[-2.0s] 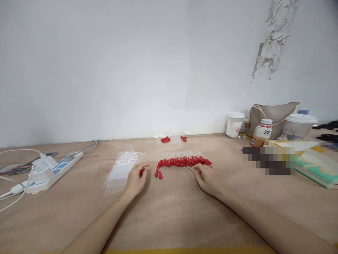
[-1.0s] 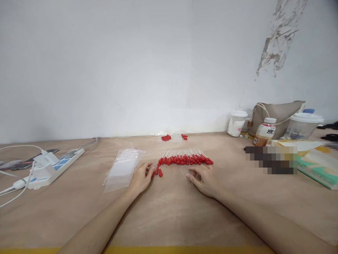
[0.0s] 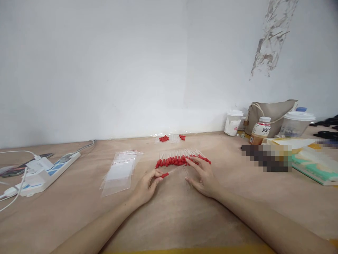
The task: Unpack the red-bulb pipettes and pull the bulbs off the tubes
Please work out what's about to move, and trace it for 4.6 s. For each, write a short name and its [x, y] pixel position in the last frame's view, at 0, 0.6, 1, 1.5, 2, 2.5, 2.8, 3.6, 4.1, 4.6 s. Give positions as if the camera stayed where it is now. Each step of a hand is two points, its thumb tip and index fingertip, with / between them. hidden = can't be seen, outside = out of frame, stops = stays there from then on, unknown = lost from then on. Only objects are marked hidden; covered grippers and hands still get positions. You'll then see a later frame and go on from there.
red rubber bulb: [164, 176] [170, 182] [172, 187] [145, 166] [143, 171] [147, 173] stops
clear glass pipette tube: [175, 171] [180, 182] [181, 186] [183, 170] [184, 173] hidden hidden hidden hidden hidden
red rubber bulb: hidden hidden hidden hidden hidden hidden hidden [157, 164] [168, 177] [170, 182]
clear glass pipette tube: hidden hidden hidden hidden hidden hidden hidden [159, 156] [180, 175] [180, 180]
left hand: [160, 177]/[162, 179] [171, 187]/[175, 177] [172, 187]/[174, 189] [147, 170]/[150, 167] [147, 171]/[148, 171] [174, 191]/[173, 186] [184, 192]/[182, 183] [156, 161]/[154, 165] [162, 181]/[165, 184] [170, 186]/[170, 178]
right hand: [188, 178]/[186, 162] [184, 183]/[179, 182] [186, 186]/[185, 189] [190, 174]/[184, 173] [182, 180]/[182, 177] [189, 173]/[187, 170] [187, 177]/[184, 179] [190, 175]/[187, 172] [184, 182]/[181, 166] [185, 181]/[181, 181]

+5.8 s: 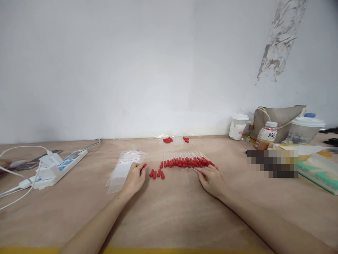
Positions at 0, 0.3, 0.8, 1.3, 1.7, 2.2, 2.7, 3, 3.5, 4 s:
bunch of clear glass tubes: [189, 181] [189, 181] [186, 181] [176, 183] [175, 182] stops
red rubber bulb: hidden hidden hidden hidden hidden hidden [187, 161] [187, 160] [189, 156] [188, 176]
clear glass pipette tube: hidden hidden hidden hidden hidden hidden hidden hidden [185, 151] [173, 179]
left hand: [146, 167]/[149, 165] [148, 170]/[147, 167] [161, 177]/[156, 170] [176, 195]/[172, 179] [176, 194]/[172, 178] [181, 188]/[173, 176] [162, 177]/[163, 176] [165, 177]/[163, 177] [150, 169]/[153, 170] [154, 170]/[156, 171]
right hand: [200, 172]/[194, 171] [195, 174]/[191, 172] [191, 179]/[191, 182] [184, 198]/[180, 179] [181, 194]/[178, 179] [184, 187]/[178, 177] [188, 162]/[187, 160] [187, 159]/[187, 160] [189, 156]/[187, 156] [193, 177]/[187, 176]

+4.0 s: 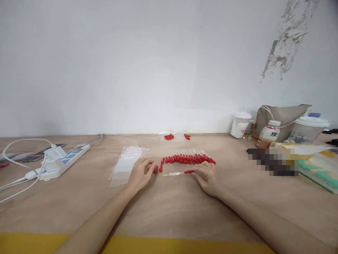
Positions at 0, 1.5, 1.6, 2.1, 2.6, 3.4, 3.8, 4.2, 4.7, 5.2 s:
red rubber bulb: [189, 172] [187, 185] [188, 186] [195, 166] stops
clear glass pipette tube: [174, 174] [177, 184] [178, 185] [165, 167] [169, 173] hidden hidden hidden hidden hidden
red rubber bulb: hidden hidden hidden hidden hidden [201, 157] [201, 154] [190, 169] [185, 180] [184, 187]
clear glass pipette tube: hidden hidden hidden hidden hidden hidden hidden [178, 170] [177, 180] [176, 186]
left hand: [155, 166]/[157, 166] [171, 184]/[173, 186] [168, 182]/[170, 183] [161, 169]/[165, 167] [172, 182]/[171, 176] [169, 184]/[170, 177] [169, 183]/[169, 177] [170, 179]/[173, 167] [173, 180]/[175, 179] [172, 185]/[174, 186]
right hand: [194, 173]/[188, 171] [189, 185]/[188, 187] [192, 183]/[190, 186] [197, 169]/[195, 166] [193, 169]/[197, 169] [198, 159]/[198, 156] [201, 153]/[199, 154] [197, 168]/[193, 168] [185, 182]/[183, 178] [187, 186]/[186, 188]

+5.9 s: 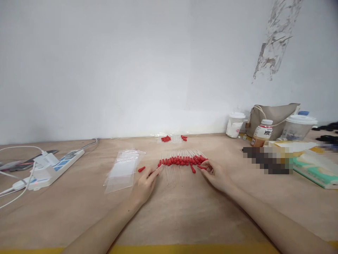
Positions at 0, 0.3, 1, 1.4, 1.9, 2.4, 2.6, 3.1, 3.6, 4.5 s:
red rubber bulb: hidden hidden hidden [205, 159] [198, 157] [181, 180] [182, 181] [182, 186] [183, 189] [199, 166]
clear glass pipette tube: hidden hidden hidden hidden [189, 151] [173, 180] [174, 182] [176, 186] [175, 188] [160, 165]
left hand: [154, 175]/[162, 170] [161, 177]/[165, 177] [167, 187]/[167, 178] [164, 185]/[163, 178] [163, 181]/[163, 170] [169, 180]/[172, 177] [170, 181]/[172, 180] [172, 185]/[173, 186] [171, 188]/[173, 188] [154, 174]/[160, 165]
right hand: [203, 169]/[202, 167] [200, 171]/[202, 170] [202, 164]/[200, 167] [201, 158]/[204, 157] [202, 160]/[199, 157] [187, 182]/[183, 179] [184, 184]/[182, 180] [187, 186]/[188, 188] [191, 188]/[188, 190] [201, 168]/[196, 165]

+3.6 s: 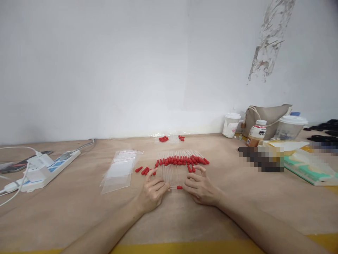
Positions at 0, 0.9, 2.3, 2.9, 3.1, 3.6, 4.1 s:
red rubber bulb: [180, 188] [196, 165] [197, 168] stops
clear glass pipette tube: [172, 188] [158, 164] hidden hidden hidden hidden hidden
red rubber bulb: hidden hidden [201, 157] [192, 155] [186, 177] [180, 182] [178, 188]
clear glass pipette tube: hidden hidden hidden [181, 153] [173, 180] [172, 183] [172, 188]
left hand: [168, 187]/[171, 187] [151, 174]/[157, 165] [156, 180]/[159, 176] [156, 178]/[154, 178] [162, 181]/[162, 174] [169, 184]/[172, 183] [169, 188]/[171, 188]
right hand: [188, 187]/[185, 189] [198, 167]/[193, 165] [198, 156]/[198, 156] [195, 157]/[193, 158] [191, 175]/[188, 177] [182, 185]/[180, 182] [182, 187]/[181, 189]

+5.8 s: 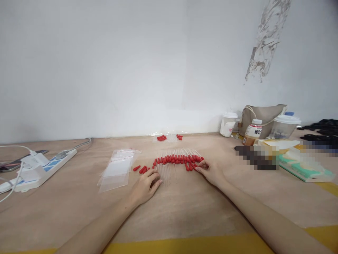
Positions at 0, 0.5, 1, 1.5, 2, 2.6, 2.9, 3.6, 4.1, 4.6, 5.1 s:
red rubber bulb: hidden hidden [203, 160] [198, 152] [178, 180] [176, 183] [176, 185] [204, 160] [202, 163] [201, 165] [200, 168]
clear glass pipette tube: hidden hidden hidden [191, 147] [169, 180] [169, 183] [170, 185] [164, 167] [172, 169] [174, 174] hidden
left hand: [160, 180]/[162, 179] [159, 180]/[161, 178] [157, 179]/[159, 178] [155, 178]/[157, 175] [165, 182]/[169, 175] [167, 183]/[169, 183] [167, 185]/[170, 186] [157, 174]/[165, 166] [171, 172]/[174, 175] [182, 186]/[178, 176] [159, 169]/[159, 166]
right hand: [197, 167]/[199, 168] [199, 165]/[199, 169] [200, 161]/[201, 157] [198, 153]/[196, 153] [182, 181]/[177, 177] [178, 183]/[175, 182] [180, 186]/[176, 187] [202, 161]/[199, 158] [199, 165]/[200, 165] [199, 163]/[199, 166] [204, 159]/[203, 158]

